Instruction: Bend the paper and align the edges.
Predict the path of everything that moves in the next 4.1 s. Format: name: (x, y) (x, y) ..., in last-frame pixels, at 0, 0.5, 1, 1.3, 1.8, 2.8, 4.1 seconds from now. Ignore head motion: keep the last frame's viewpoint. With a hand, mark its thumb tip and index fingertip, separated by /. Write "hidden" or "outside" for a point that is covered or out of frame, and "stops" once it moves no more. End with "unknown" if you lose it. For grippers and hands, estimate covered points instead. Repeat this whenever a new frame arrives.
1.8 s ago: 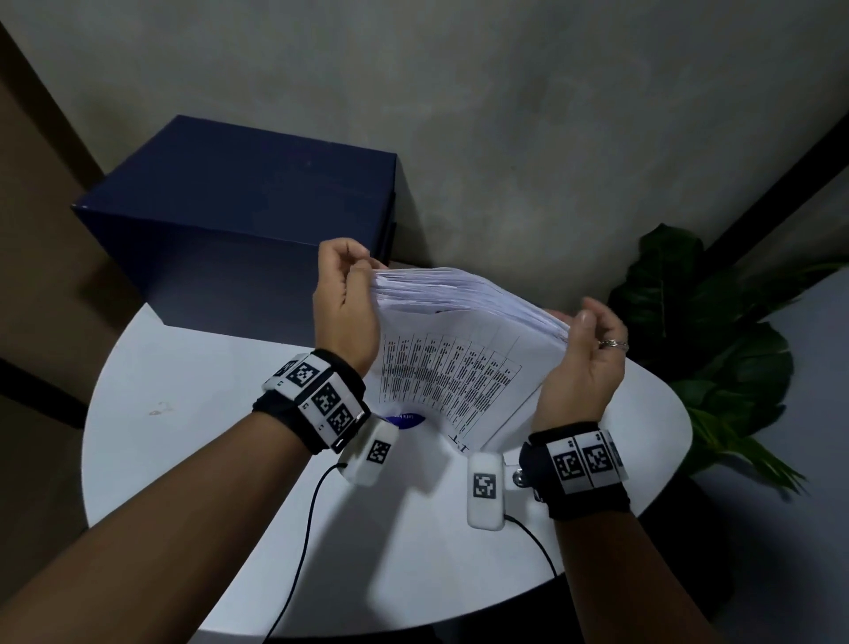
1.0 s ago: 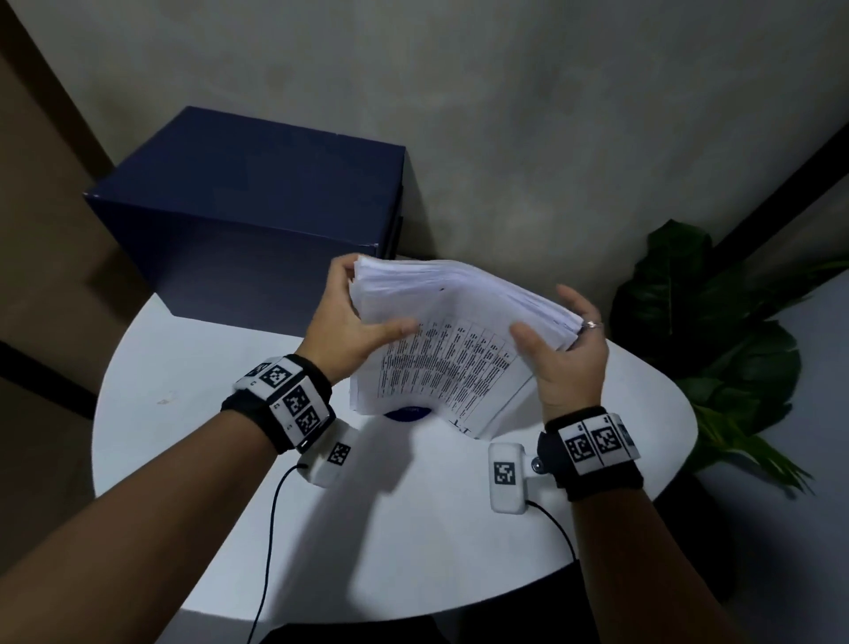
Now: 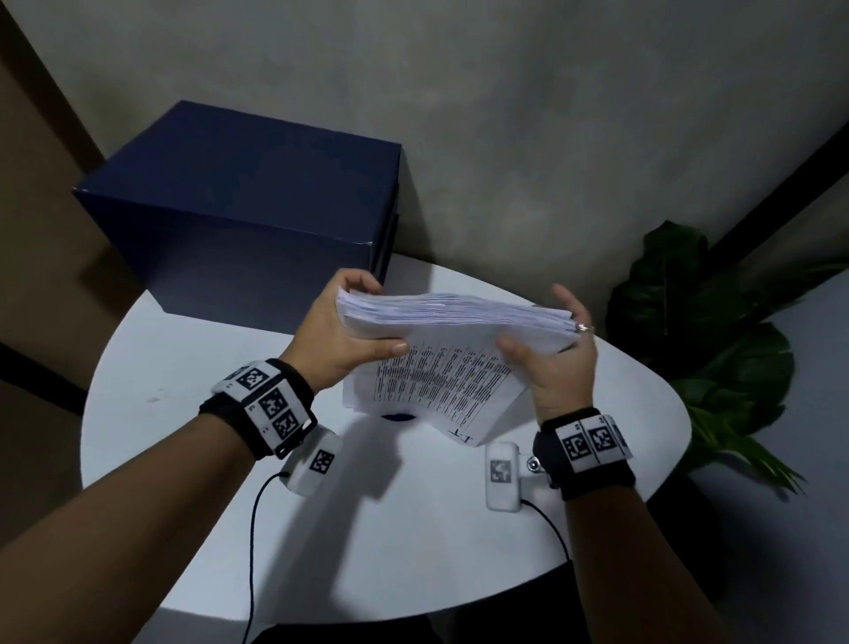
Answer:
stack of printed white paper: (451, 361) (447, 349) (450, 341) (449, 345) (440, 345) (446, 341) (458, 315)
left hand: (408, 352)/(379, 294) (382, 294)/(370, 276) (373, 260)/(370, 239) (402, 298)/(378, 259) (388, 273)/(364, 251) (408, 299)/(396, 280) (348, 331)/(344, 311)
right hand: (490, 346)/(541, 294) (514, 322)/(530, 310) (532, 307)/(547, 292) (506, 332)/(528, 318) (514, 302)/(535, 290) (494, 319)/(521, 311) (519, 356)/(537, 343)

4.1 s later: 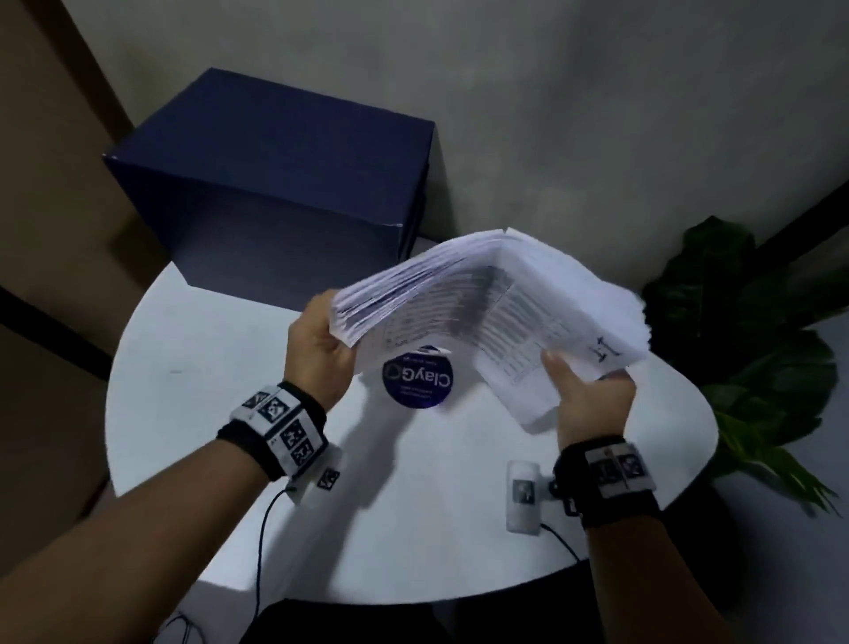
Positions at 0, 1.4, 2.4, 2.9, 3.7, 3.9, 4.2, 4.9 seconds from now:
stack of printed white paper: (488, 305) (445, 360) (453, 367) (506, 270) (464, 334) (458, 324) (458, 321) (472, 333)
left hand: (373, 315)/(371, 295) (391, 338)/(394, 308) (434, 342)/(424, 316) (424, 286)/(424, 262) (387, 257)/(393, 232) (359, 241)/(374, 220) (343, 237)/(383, 228) (416, 297)/(413, 272)
right hand: (549, 351)/(569, 340) (532, 362)/(541, 346) (530, 374)/(527, 358) (544, 290)/(566, 277) (559, 299)/(580, 281) (508, 324)/(569, 287) (498, 332)/(544, 300) (527, 316)/(546, 305)

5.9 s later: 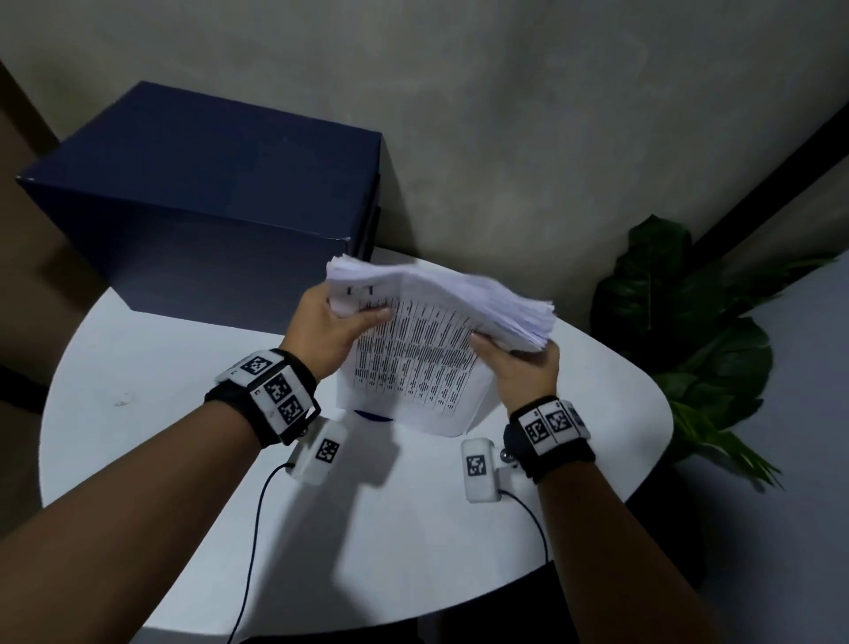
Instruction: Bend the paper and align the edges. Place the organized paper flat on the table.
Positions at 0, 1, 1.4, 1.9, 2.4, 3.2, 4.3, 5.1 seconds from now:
stack of printed white paper: (427, 345) (428, 358) (423, 356) (420, 352) (427, 344) (405, 344) (436, 356) (442, 336)
left hand: (388, 313)/(382, 291) (382, 368)/(372, 331) (378, 362)/(372, 326) (378, 358)/(374, 321) (375, 337)/(372, 313) (291, 286)/(320, 269) (397, 326)/(364, 282) (417, 299)/(372, 179)
right hand: (472, 342)/(489, 325) (451, 380)/(484, 344) (485, 336)/(516, 304) (516, 311)/(542, 288) (523, 321)/(539, 300) (447, 363)/(469, 342) (481, 343)/(515, 326) (485, 303)/(496, 285)

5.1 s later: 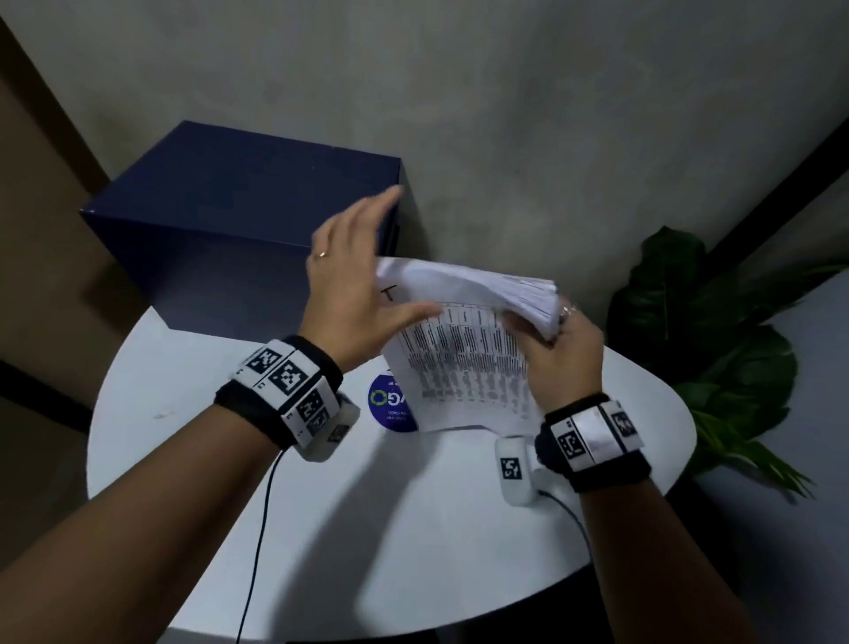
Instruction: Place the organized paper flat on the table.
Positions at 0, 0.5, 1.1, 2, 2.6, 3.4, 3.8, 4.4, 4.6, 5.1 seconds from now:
stack of printed white paper: (464, 345) (469, 285) (479, 327) (469, 361) (473, 356) (460, 353) (469, 351) (473, 357) (473, 350) (452, 328)
left hand: (440, 311)/(398, 203) (366, 239)/(364, 241) (400, 336)/(342, 278) (433, 331)/(390, 289) (437, 332)/(399, 276) (428, 323)/(375, 259) (424, 323)/(414, 288) (436, 322)/(418, 300) (435, 312)/(384, 268) (410, 293)/(399, 276)
right hand: (504, 313)/(514, 296) (493, 342)/(567, 371) (538, 326)/(553, 313) (524, 332)/(557, 317) (509, 346)/(547, 322) (498, 359)/(518, 345) (521, 346)/(541, 334) (510, 350)/(534, 337) (514, 336)/(532, 330) (517, 336)/(599, 317)

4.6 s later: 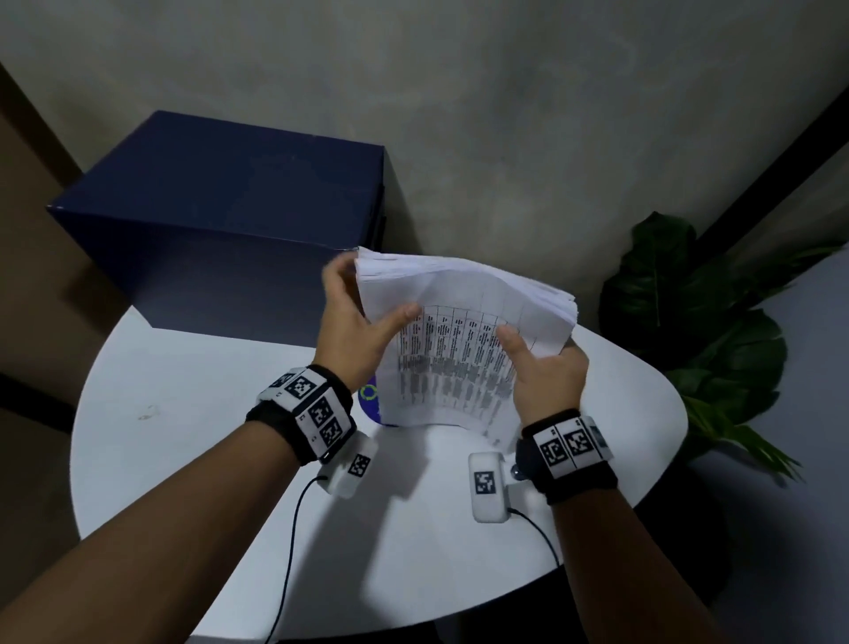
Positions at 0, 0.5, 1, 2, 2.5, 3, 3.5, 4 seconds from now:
stack of printed white paper: (459, 343) (437, 321) (431, 347) (427, 397) (422, 387) (419, 386) (418, 384) (426, 386)
left hand: (419, 305)/(366, 260) (392, 286)/(380, 268) (350, 366)/(335, 349) (333, 388)/(331, 379) (328, 381)/(328, 356) (327, 343)/(335, 341) (351, 352)/(345, 346) (345, 391)/(341, 369)
right hand: (501, 328)/(519, 321) (504, 328)/(587, 306) (493, 392)/(514, 376) (500, 430)/(511, 409) (509, 403)/(526, 387) (521, 374)/(523, 362) (483, 418)/(518, 340) (504, 399)/(517, 382)

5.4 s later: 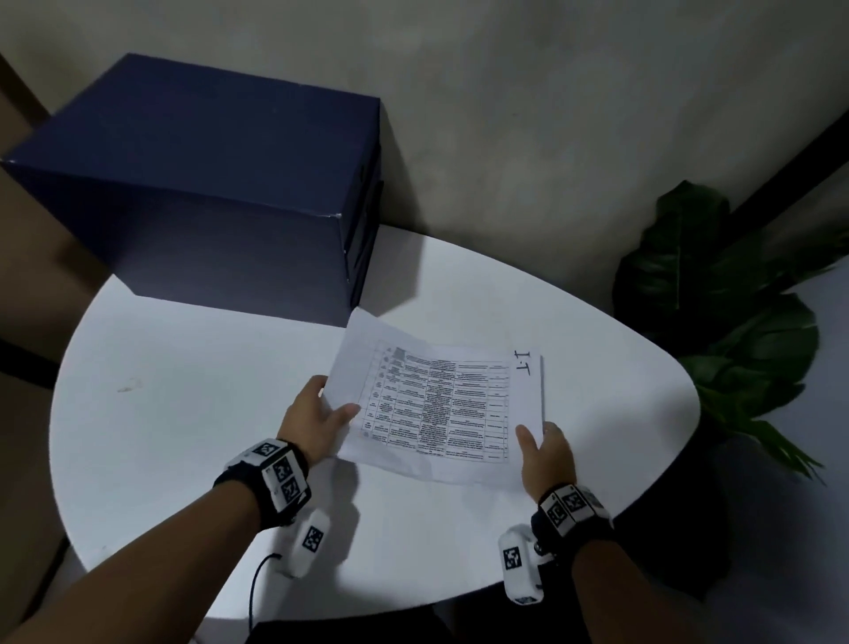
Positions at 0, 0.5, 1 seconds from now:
stack of printed white paper: (438, 404) (494, 330) (493, 330)
left hand: (356, 409)/(338, 392) (410, 330)/(393, 318) (402, 339)/(390, 320)
right hand: (523, 429)/(540, 426) (576, 362)/(581, 360) (570, 379)/(571, 371)

